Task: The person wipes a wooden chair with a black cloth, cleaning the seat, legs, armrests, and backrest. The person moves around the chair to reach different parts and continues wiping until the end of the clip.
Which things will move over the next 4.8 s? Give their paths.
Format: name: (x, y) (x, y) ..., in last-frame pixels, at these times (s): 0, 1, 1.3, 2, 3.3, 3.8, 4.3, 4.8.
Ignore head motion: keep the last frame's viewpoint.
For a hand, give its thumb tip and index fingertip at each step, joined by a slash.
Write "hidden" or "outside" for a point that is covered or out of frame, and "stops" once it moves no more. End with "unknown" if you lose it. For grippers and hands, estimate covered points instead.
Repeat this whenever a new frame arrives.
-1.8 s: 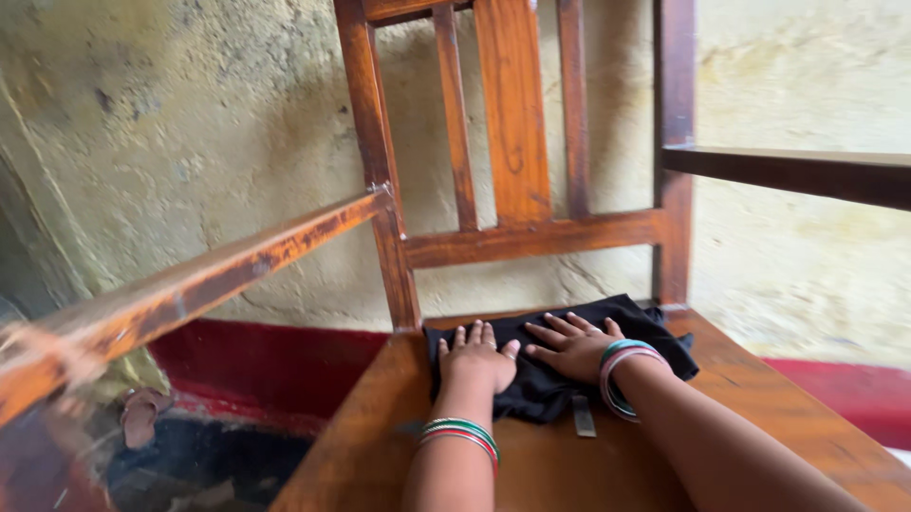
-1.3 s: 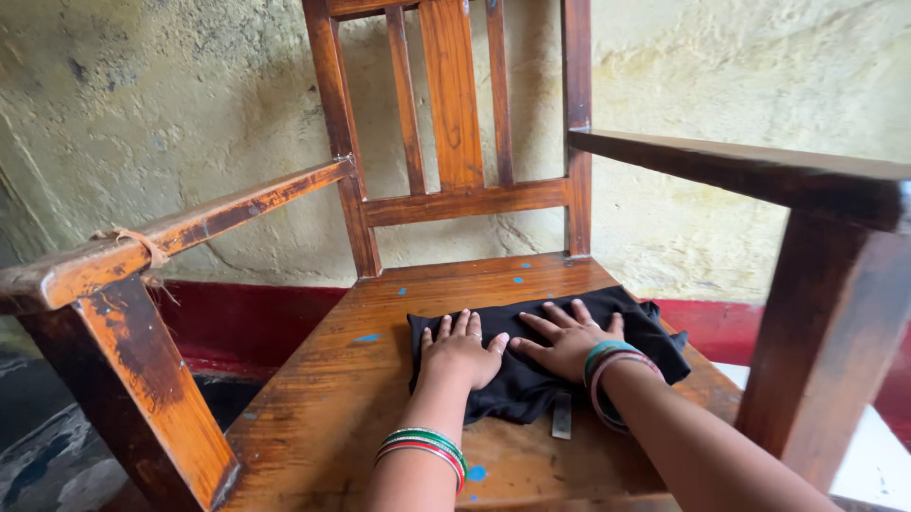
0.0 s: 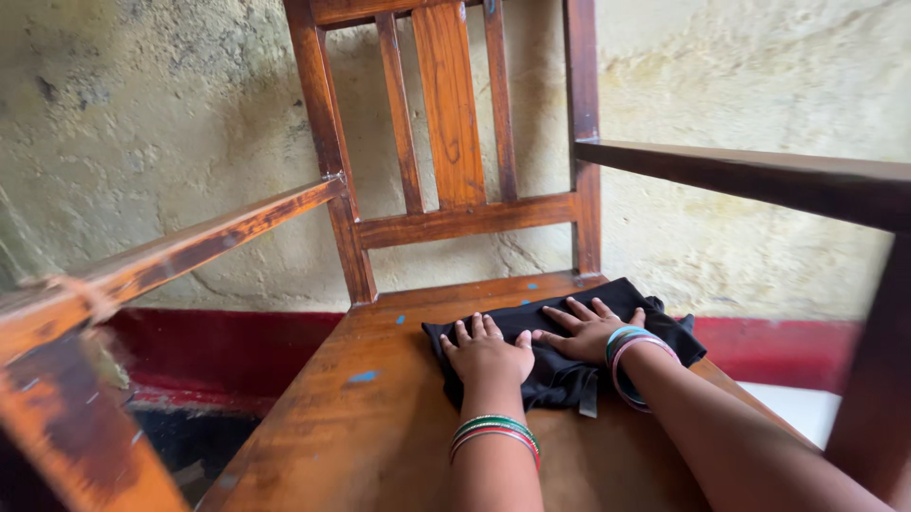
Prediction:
black cloth: (555, 348) (486, 349) (480, 346) (525, 397) (362, 401) (612, 336) (519, 448) (584, 371)
left hand: (525, 333)/(484, 313) (457, 336)/(419, 323) (452, 335)/(415, 323) (489, 381)/(438, 351) (289, 352)/(305, 358) (447, 348)/(418, 345) (428, 341)/(422, 321) (482, 332)/(435, 309)
right hand: (535, 341)/(546, 309) (472, 360)/(465, 338) (471, 361)/(461, 338) (506, 411)/(497, 371) (302, 434)/(305, 377) (615, 348)/(591, 335) (422, 463)/(433, 404) (570, 383)/(537, 362)

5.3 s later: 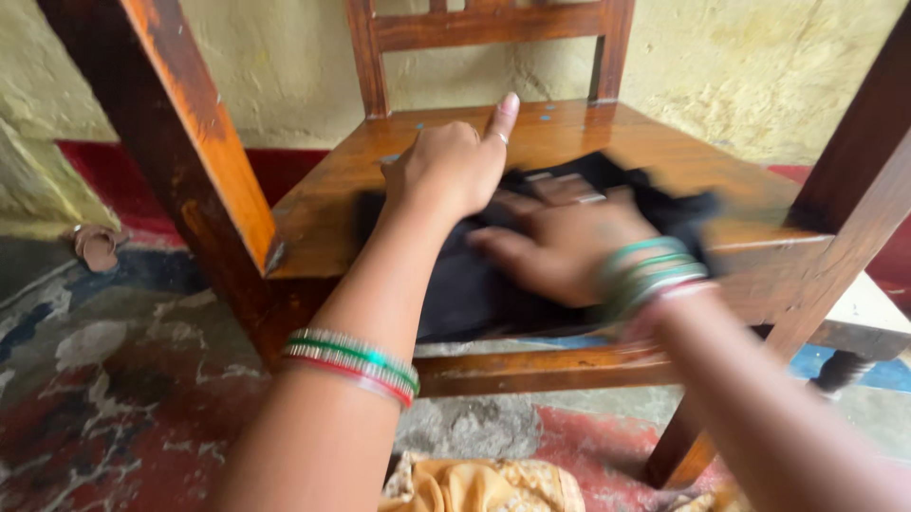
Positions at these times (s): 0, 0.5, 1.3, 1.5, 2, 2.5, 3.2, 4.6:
black cloth: (524, 253) (478, 247) (439, 287) (464, 286) (714, 277) (473, 275) (646, 258) (448, 224)
left hand: (510, 100)/(477, 168) (535, 151)/(485, 197) (407, 162)/(386, 163) (405, 165)/(376, 164) (430, 192)/(394, 169) (419, 192)/(387, 176) (400, 166)/(382, 175) (364, 142)/(349, 159)
right hand: (485, 243)/(501, 196) (467, 263)/(493, 230) (371, 344)/(385, 235) (460, 349)/(428, 243) (649, 268)/(661, 204) (457, 343)/(428, 223) (635, 225)/(585, 197) (419, 206)/(410, 177)

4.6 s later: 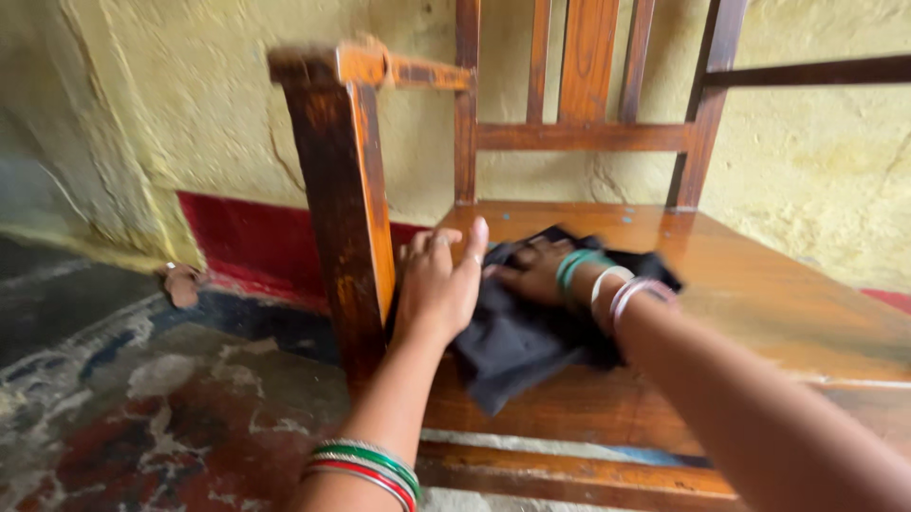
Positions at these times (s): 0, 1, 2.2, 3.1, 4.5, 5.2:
black cloth: (534, 310) (534, 274) (550, 293) (468, 267) (557, 263) (609, 275)
left hand: (483, 232)/(456, 243) (586, 269)/(528, 255) (601, 305)/(540, 274) (467, 253)/(422, 242) (562, 252)/(523, 242) (613, 260)/(563, 243)
right hand: (509, 289)/(499, 259) (625, 281)/(605, 256) (645, 339)/(612, 316) (472, 262)/(464, 250) (575, 282)/(553, 269) (630, 293)/(604, 278)

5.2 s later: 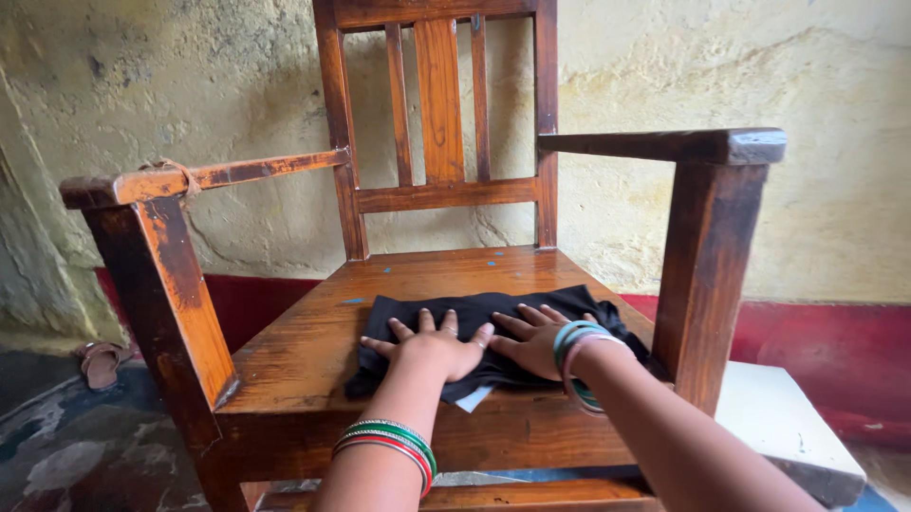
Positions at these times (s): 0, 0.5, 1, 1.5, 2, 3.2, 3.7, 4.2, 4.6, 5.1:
black cloth: (491, 341) (514, 327) (521, 324) (525, 325) (520, 327) (545, 328) (551, 343) (478, 325) (492, 355) (543, 380)
left hand: (487, 328)/(449, 311) (513, 317)/(476, 302) (513, 314)/(472, 301) (526, 317)/(478, 302) (518, 318)/(476, 303) (544, 330)/(490, 306) (534, 347)/(494, 321) (467, 330)/(437, 308) (483, 359)/(445, 332) (554, 370)/(498, 346)
right hand: (510, 359)/(491, 343) (539, 342)/(520, 328) (533, 335)/(518, 320) (551, 346)/(525, 325) (543, 339)/(523, 321) (575, 336)/(547, 317) (453, 384)/(484, 331) (494, 352)/(485, 332) (498, 366)/(494, 330) (563, 383)/(540, 358)

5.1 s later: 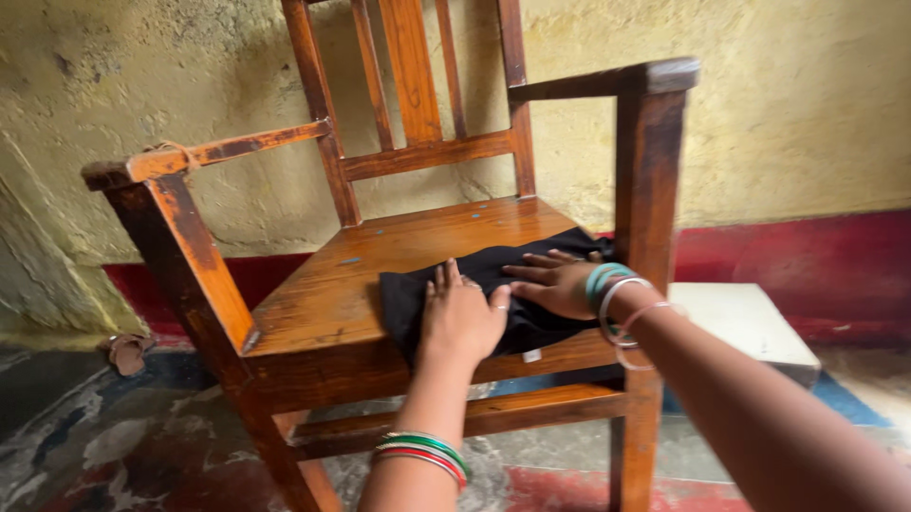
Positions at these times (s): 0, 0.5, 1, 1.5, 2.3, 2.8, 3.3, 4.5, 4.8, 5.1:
black cloth: (501, 296) (448, 290) (369, 303) (467, 314) (373, 328) (569, 339) (537, 402) (553, 393) (506, 400) (476, 407)
left hand: (507, 284)/(461, 272) (438, 285)/(412, 277) (337, 304)/(333, 294) (452, 326)/(431, 296) (370, 351)/(328, 315) (555, 375)/(555, 333) (530, 415)/(504, 371) (528, 388)/(528, 372) (474, 424)/(472, 380) (449, 434)/(442, 382)
right hand: (518, 296)/(501, 279) (460, 290)/(461, 261) (359, 304)/(374, 279) (477, 348)/(469, 290) (371, 366)/(349, 307) (579, 382)/(570, 342) (538, 405)/(543, 362) (571, 412)/(571, 363) (531, 414)/(521, 377) (506, 427)/(489, 370)

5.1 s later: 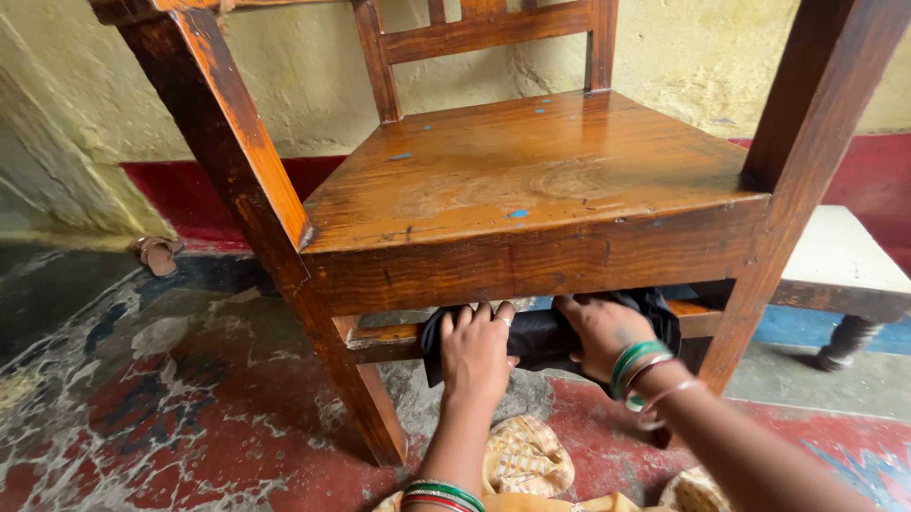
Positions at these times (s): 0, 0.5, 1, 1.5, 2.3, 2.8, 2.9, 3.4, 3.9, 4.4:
black cloth: (544, 334) (518, 335) (471, 338) (619, 321) (432, 349) (614, 332) (627, 333) (485, 342) (514, 359) (632, 306)
left hand: (514, 361)/(507, 307) (469, 361)/(470, 311) (408, 350)/(419, 312) (587, 331)/(583, 295) (419, 383)/(401, 321) (594, 339)/(592, 301) (611, 342)/(609, 301) (457, 358)/(469, 315) (478, 370)/(482, 327) (624, 312)/(630, 274)
right hand: (574, 356)/(556, 296) (560, 360)/(559, 302) (531, 354)/(529, 340) (658, 342)/(644, 291) (473, 372)/(441, 318) (655, 362)/(630, 299) (675, 367)/(652, 299) (530, 376)/(509, 306) (573, 390)/(543, 324) (679, 337)/(667, 268)

